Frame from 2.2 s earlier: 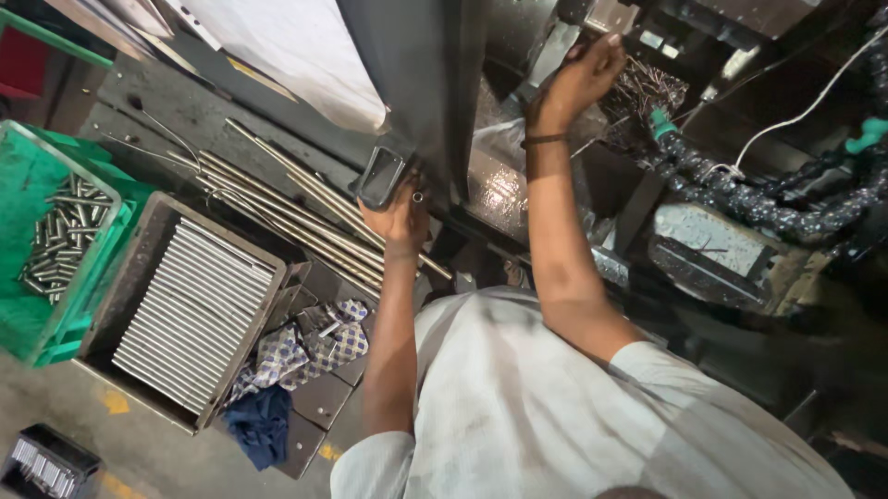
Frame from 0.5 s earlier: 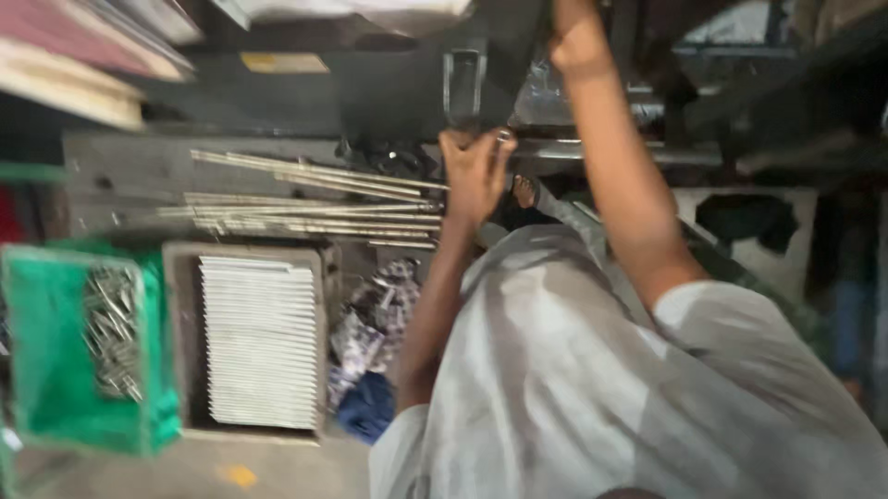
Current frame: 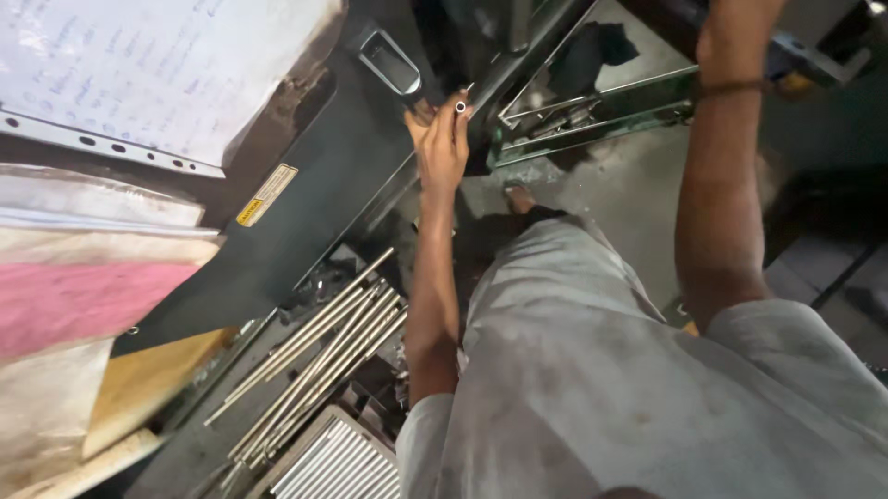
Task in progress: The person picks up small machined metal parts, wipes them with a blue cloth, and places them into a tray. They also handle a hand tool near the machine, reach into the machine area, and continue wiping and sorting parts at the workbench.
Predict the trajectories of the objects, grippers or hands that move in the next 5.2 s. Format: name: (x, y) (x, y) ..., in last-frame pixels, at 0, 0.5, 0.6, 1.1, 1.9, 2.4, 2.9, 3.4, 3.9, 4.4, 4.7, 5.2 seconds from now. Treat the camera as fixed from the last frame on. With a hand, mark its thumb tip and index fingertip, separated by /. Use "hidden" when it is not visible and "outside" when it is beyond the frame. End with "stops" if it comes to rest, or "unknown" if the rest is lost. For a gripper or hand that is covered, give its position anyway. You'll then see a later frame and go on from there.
short steel tube: (461, 107) (483, 64) (479, 69) (580, 189) (683, 235) (721, 228) (749, 232) (752, 229) (718, 227) (699, 312) (689, 362) (685, 461)
dark-handled hand tool with thin steel shaft: hidden outside outside outside (868, 211) (853, 169) (831, 177) (838, 164) (868, 129) outside outside hidden
dark sliding machine door with handle: (390, 64) (402, 34) (395, 41) hidden hidden hidden hidden hidden hidden hidden hidden hidden
left hand: (464, 113)/(460, 98) (489, 68)/(482, 56) (491, 74)/(483, 63) (566, 183)/(567, 174) (682, 241)/(671, 225) (724, 224)/(713, 228) (754, 233)/(740, 229) (752, 231)/(739, 225) (722, 227)/(690, 229) (717, 305)/(674, 310) (700, 354)/(673, 361) (712, 465)/(669, 463)

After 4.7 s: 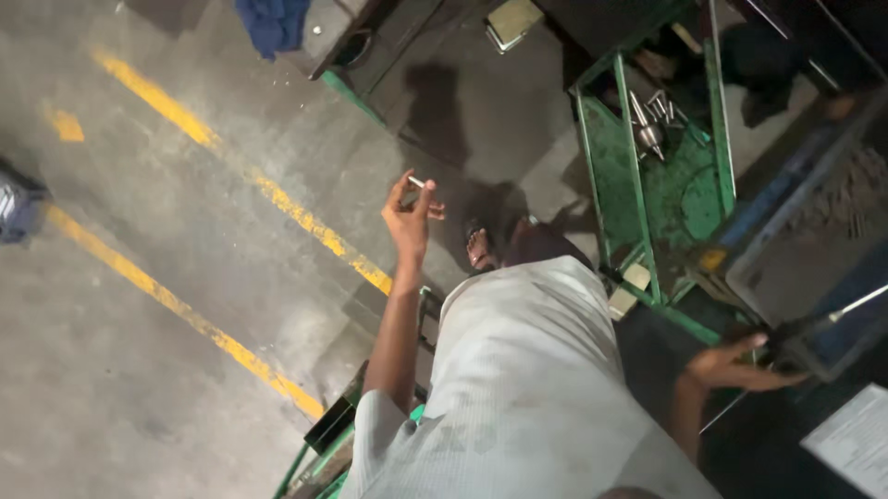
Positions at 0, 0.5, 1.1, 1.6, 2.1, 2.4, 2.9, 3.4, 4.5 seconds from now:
short steel tube: (418, 182) (345, 88) (289, 46) outside outside outside outside outside outside
left hand: (428, 187)/(415, 171) (349, 106)/(337, 83) (261, 59)/(293, 32) outside outside outside outside outside outside
right hand: (757, 325)/(818, 362) (432, 69)/(419, 21) outside outside outside outside outside outside outside

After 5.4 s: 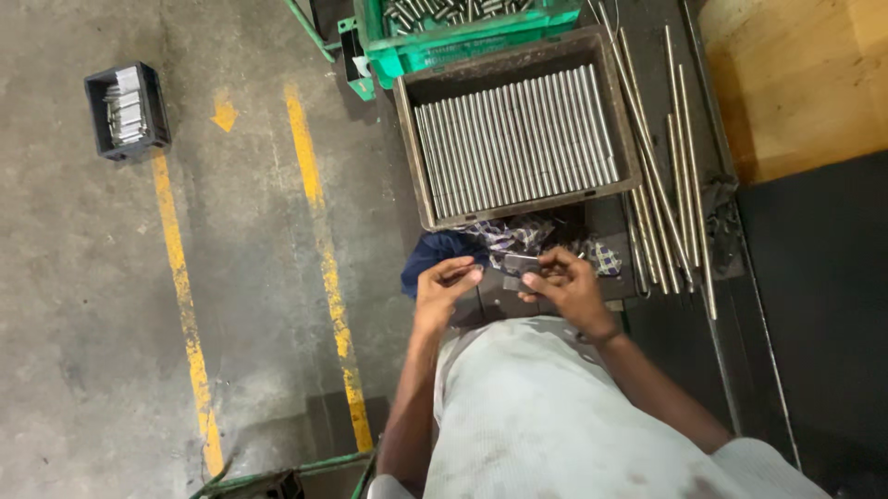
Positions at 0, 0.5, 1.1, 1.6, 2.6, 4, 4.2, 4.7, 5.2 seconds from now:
short steel tube: (475, 269) (476, 272) (576, 147) (608, 154) (603, 153) hidden hidden hidden hidden
short steel tube: (579, 259) (579, 259) (579, 259) (576, 265) (578, 263) (503, 271) (455, 285) (435, 303) (434, 305)
small metal gauge block: (520, 268) (523, 273) (541, 276) hidden hidden hidden hidden hidden hidden
left hand: (486, 279)/(481, 264) (477, 270)/(478, 267) (578, 141)/(573, 151) (606, 139)/(608, 141) (616, 142)/(611, 139) (492, 272)/(500, 267) (446, 284)/(455, 278) (430, 299)/(438, 292) (425, 300)/(433, 294)
right hand: (525, 281)/(531, 272) (530, 284)/(535, 275) (536, 273)/(540, 264) (578, 272)/(580, 266) (580, 271)/(580, 262) (511, 282)/(509, 268) (485, 280)/(486, 259) (467, 290)/(474, 259) (494, 279)/(492, 256)

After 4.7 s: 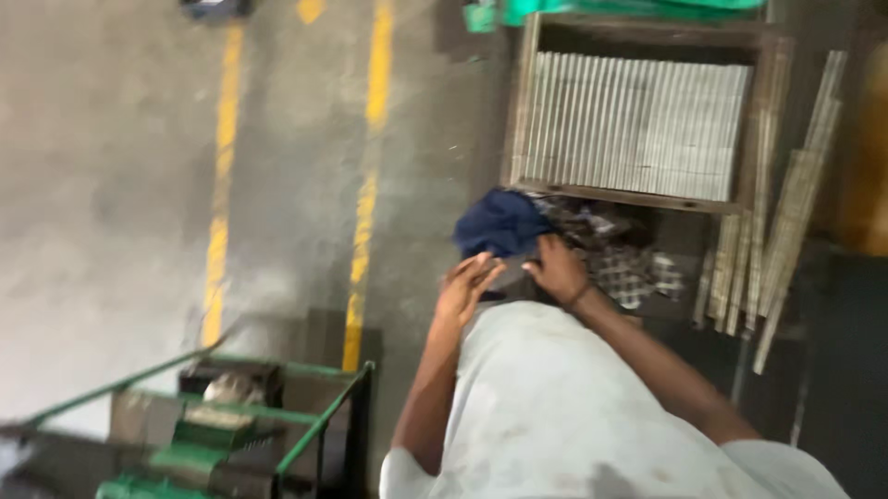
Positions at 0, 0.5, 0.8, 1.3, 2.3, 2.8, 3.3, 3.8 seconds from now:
short steel tube: (486, 263) (485, 264) (484, 258) (536, 215) (581, 230) (576, 230) (563, 223) (559, 224)
small metal gauge block: hidden hidden hidden (596, 238) (596, 219) (601, 237) (624, 241) (603, 240)
left hand: (481, 257)/(489, 253) (476, 256)/(484, 254) (477, 252)/(484, 249) (525, 219)/(531, 205) (576, 243)/(577, 206) (573, 243)/(574, 209) (563, 238)/(563, 209) (559, 239)/(557, 213)
right hand: (519, 261)/(536, 234) (549, 260)/(556, 237) (577, 273)/(587, 241) (590, 241)/(580, 243) (598, 230)/(607, 201) (608, 248)/(615, 226) (622, 250)/(629, 230) (608, 249)/(611, 231)

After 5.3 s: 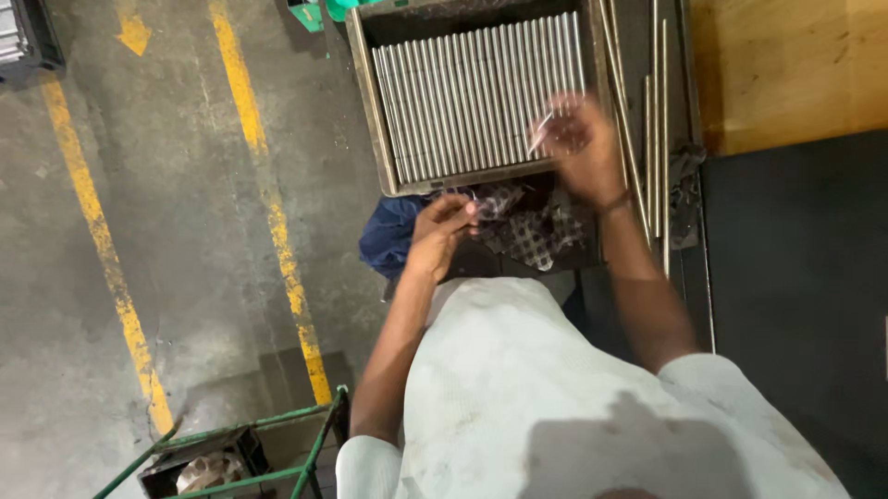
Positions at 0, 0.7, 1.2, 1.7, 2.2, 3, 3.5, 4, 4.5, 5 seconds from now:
short steel tube: (541, 132) (581, 85) (580, 80) (581, 93) (581, 93) (581, 93) hidden hidden hidden hidden
blue cloth: (391, 233) (391, 233) (391, 233) (391, 233) (391, 233) (391, 233) (409, 227) (415, 235) (419, 225) (411, 229)
left hand: (469, 207)/(469, 204) (365, 250)/(380, 247) (385, 240)/(390, 250) (387, 239)/(388, 248) (392, 240)/(390, 249) (392, 231)/(384, 248) (400, 247)/(393, 232) (405, 243)/(412, 231) (413, 252)/(415, 215) (430, 275)/(434, 224)
right hand: (539, 129)/(545, 106) (573, 67)/(571, 49) (567, 72)/(571, 45) (563, 103)/(582, 63) (554, 101)/(583, 63) (591, 92)/(602, 75) (402, 273)/(391, 234) (393, 261)/(399, 236) (507, 387)/(472, 306) (392, 423)/(416, 409)

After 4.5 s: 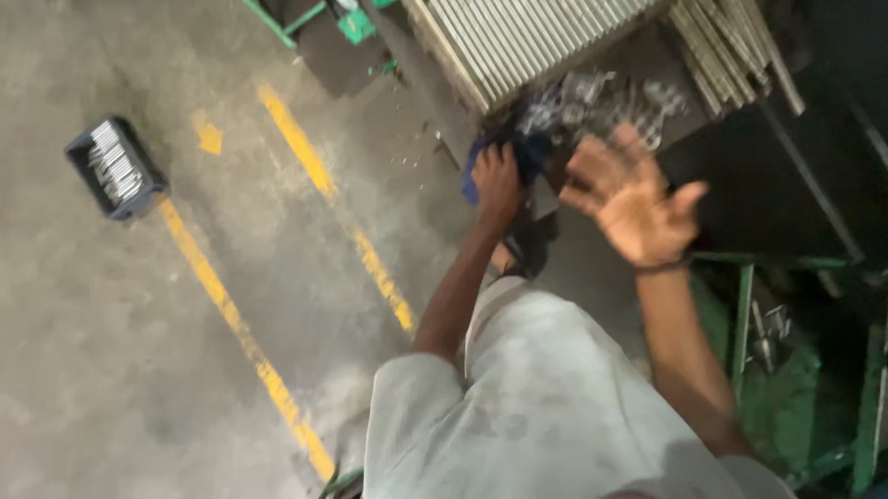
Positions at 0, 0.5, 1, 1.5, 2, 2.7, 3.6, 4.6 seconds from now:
left hand: (518, 175)/(509, 136) (544, 188)/(533, 133) (556, 183)/(531, 132) (539, 177)/(532, 134) (534, 180)/(528, 136) (518, 168)/(516, 165) (512, 169)/(519, 151) (519, 155)/(517, 154)
right hand: (695, 192)/(619, 141) (552, 362)/(570, 347) (549, 359)/(553, 365) (508, 286)/(512, 284) (536, 347)/(542, 346) (542, 349)/(544, 352) (542, 340)/(544, 333) (535, 332)/(539, 331)

